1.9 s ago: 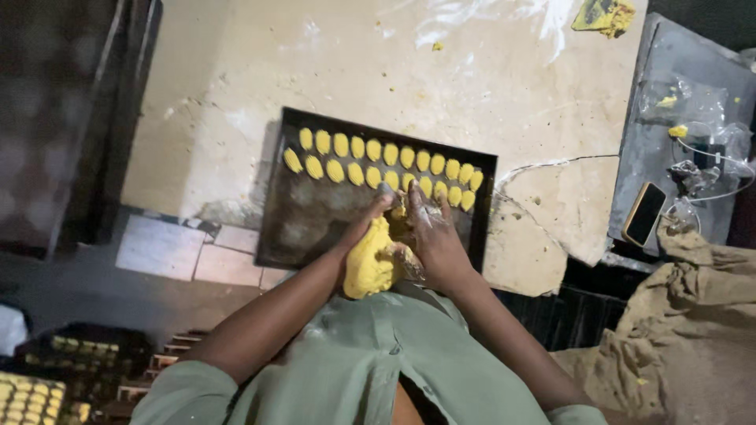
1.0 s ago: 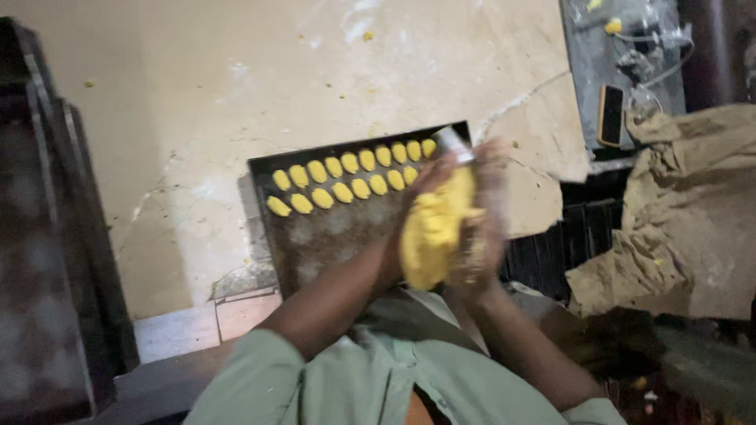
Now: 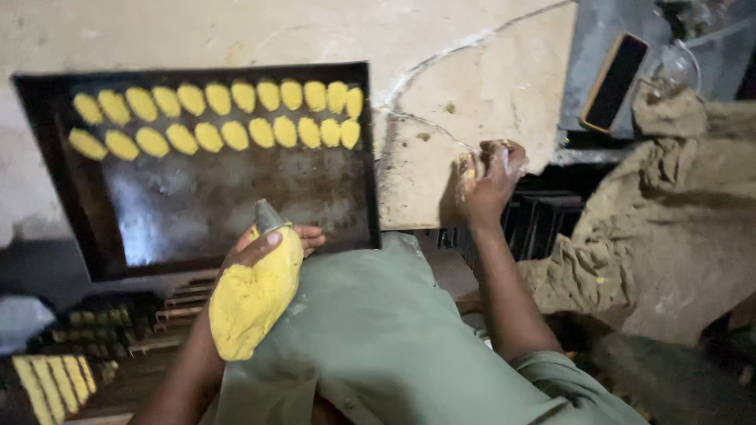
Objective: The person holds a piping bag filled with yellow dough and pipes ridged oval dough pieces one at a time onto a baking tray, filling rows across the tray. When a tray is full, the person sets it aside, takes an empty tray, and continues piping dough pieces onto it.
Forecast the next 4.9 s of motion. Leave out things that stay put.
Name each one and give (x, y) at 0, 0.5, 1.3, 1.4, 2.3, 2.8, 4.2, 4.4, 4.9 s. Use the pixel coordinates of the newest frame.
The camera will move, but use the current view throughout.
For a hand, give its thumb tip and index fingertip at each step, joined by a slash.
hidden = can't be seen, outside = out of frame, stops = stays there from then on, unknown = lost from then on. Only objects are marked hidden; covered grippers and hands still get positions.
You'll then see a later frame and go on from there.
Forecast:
yellow dough lump with metal piping nozzle: (256, 287) (206, 264) (176, 243) (172, 235) (236, 225) (284, 228) (340, 234) (345, 223) (350, 230)
left hand: (278, 233)/(302, 227) (190, 200)/(208, 213) (152, 180)/(166, 177) (150, 176)/(165, 174) (222, 185)/(213, 168) (264, 168)/(281, 168) (330, 170)/(350, 171) (337, 166)/(358, 167) (352, 165)/(379, 167)
right hand: (465, 158)/(481, 146) (250, 181)/(244, 158) (148, 180)/(149, 169) (167, 174)/(155, 163) (236, 171)/(217, 153) (253, 162)/(250, 151) (351, 184)/(347, 174) (354, 168)/(358, 160) (358, 166)/(365, 164)

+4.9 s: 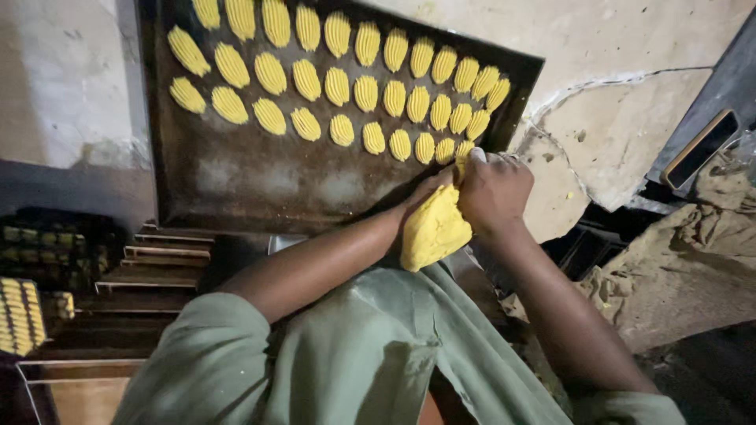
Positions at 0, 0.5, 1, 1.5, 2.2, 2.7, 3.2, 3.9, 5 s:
yellow dough lump with metal piping nozzle: (436, 226) (415, 223) (361, 246) (287, 200) (328, 218) (347, 221) (378, 219) (430, 232) (460, 231)
left hand: (458, 160)/(483, 169) (420, 141)/(444, 142) (331, 159)/(381, 160) (234, 132)/(258, 121) (299, 149)/(321, 145) (345, 171)/(352, 154) (380, 178)/(391, 161) (411, 167)/(431, 171) (456, 171)/(485, 176)
right hand: (467, 165)/(473, 164) (461, 221)/(467, 141) (380, 213)/(364, 150) (268, 119)/(260, 107) (298, 142)/(296, 131) (349, 172)/(344, 158) (371, 162)/(361, 147) (427, 195)/(421, 176) (460, 174)/(465, 171)

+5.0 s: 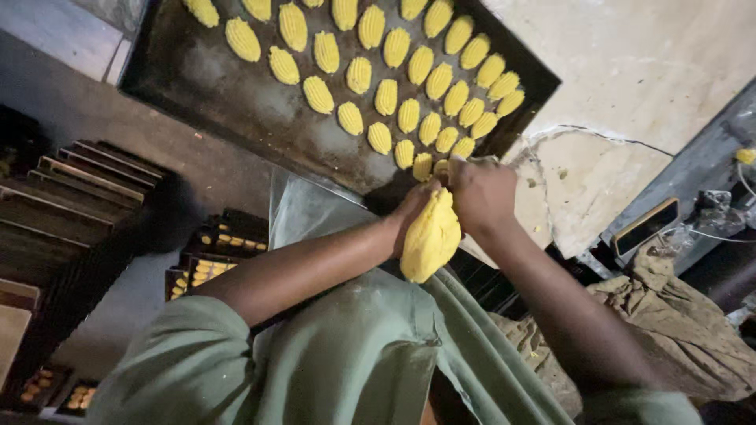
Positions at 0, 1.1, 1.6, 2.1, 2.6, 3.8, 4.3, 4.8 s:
yellow dough lump with metal piping nozzle: (431, 235) (330, 166) (433, 211) (366, 189) (390, 213) (236, 101) (270, 136) (307, 150)
left hand: (443, 178)/(467, 192) (398, 74)/(434, 115) (503, 170)/(505, 213) (441, 140)/(446, 182) (453, 169)/(466, 221) (195, 10)/(238, 19) (235, 44)/(275, 51) (328, 102)/(328, 95)
right hand: (450, 176)/(456, 176) (384, 163)/(461, 83) (537, 234)/(628, 164) (432, 237)/(480, 136) (486, 217)/(531, 157) (234, 18)/outside (285, 73)/(270, 46) (305, 86)/(296, 66)

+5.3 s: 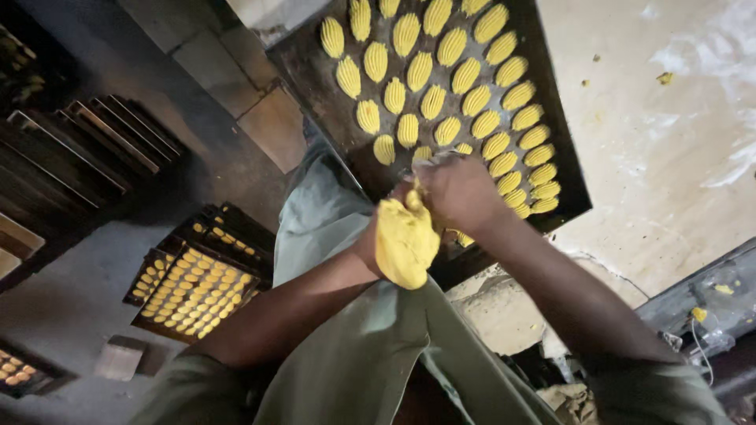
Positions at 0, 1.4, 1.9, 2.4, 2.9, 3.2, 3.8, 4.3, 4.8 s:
yellow dough lump with metal piping nozzle: (406, 240) (434, 296) (447, 293) (419, 276) (365, 156) (379, 163) (392, 194) (404, 214) (424, 233)
left hand: (435, 222)/(422, 195) (439, 245)/(462, 263) (454, 222)/(468, 220) (429, 202)/(455, 210) (335, 86)/(363, 90) (348, 109)/(384, 121) (372, 146)/(399, 149) (375, 166)/(405, 167) (398, 191)/(423, 190)
right hand: (423, 190)/(424, 176) (452, 245)/(451, 236) (484, 319)/(509, 243) (423, 286)/(424, 233) (362, 93)/(353, 79) (365, 102)/(358, 86) (389, 154)/(388, 144) (403, 177)/(401, 163) (401, 190)/(401, 177)

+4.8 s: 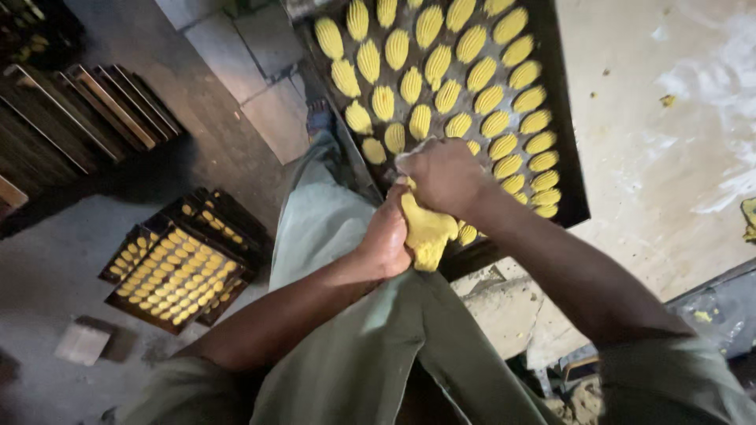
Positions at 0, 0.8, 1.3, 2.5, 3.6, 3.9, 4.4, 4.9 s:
yellow dough lump with metal piping nozzle: (426, 229) (435, 269) (477, 269) (360, 123) (353, 212) (322, 231) (395, 214) (374, 224)
dark baking tray with piped dough pieces: (443, 100) (443, 100) (443, 100) (443, 100) (443, 100) (443, 100) (463, 133) (406, 203)
left hand: (405, 184)/(429, 187) (416, 216)/(441, 221) (496, 205)/(513, 226) (407, 90)/(411, 143) (378, 172)/(391, 194) (324, 182)/(356, 200) (442, 180)/(432, 219) (426, 233)/(393, 257)
right hand: (409, 183)/(409, 171) (441, 248)/(436, 212) (506, 276)/(552, 212) (453, 130)/(509, 100) (449, 93)/(456, 78) (417, 119)/(421, 115) (511, 228)/(526, 231) (331, 294)/(329, 304)

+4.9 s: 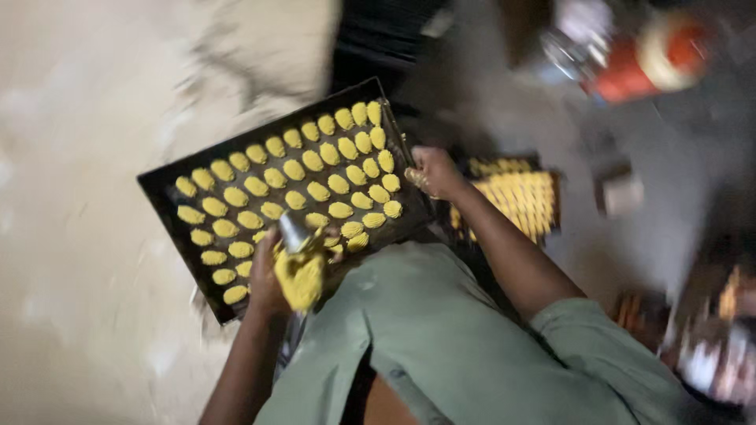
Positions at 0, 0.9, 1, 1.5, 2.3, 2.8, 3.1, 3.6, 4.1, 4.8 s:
yellow dough lump with metal piping nozzle: (300, 269) (395, 220) (410, 222) (406, 241) outside outside outside (318, 312) (314, 283) (277, 243)
dark baking tray with piped dough pieces: (289, 198) (572, 235) (572, 228) (538, 194) hidden hidden hidden hidden hidden hidden
empty dark baking tray: outside outside outside outside outside outside outside outside (224, 186) (200, 199)
left hand: (270, 229)/(309, 224) (389, 196)/(398, 188) (408, 198)/(414, 192) (398, 219)/(400, 206) outside/(250, 417) outside outside/(226, 414) (290, 332)/(279, 300) (283, 296)/(277, 271) (248, 234)/(259, 227)
right hand: (404, 172)/(414, 162) (597, 262)/(576, 256) (593, 265)/(575, 263) (482, 212)/(482, 218) outside outside outside (15, 135)/outside (316, 158)/(309, 162) (248, 233)/(227, 231)

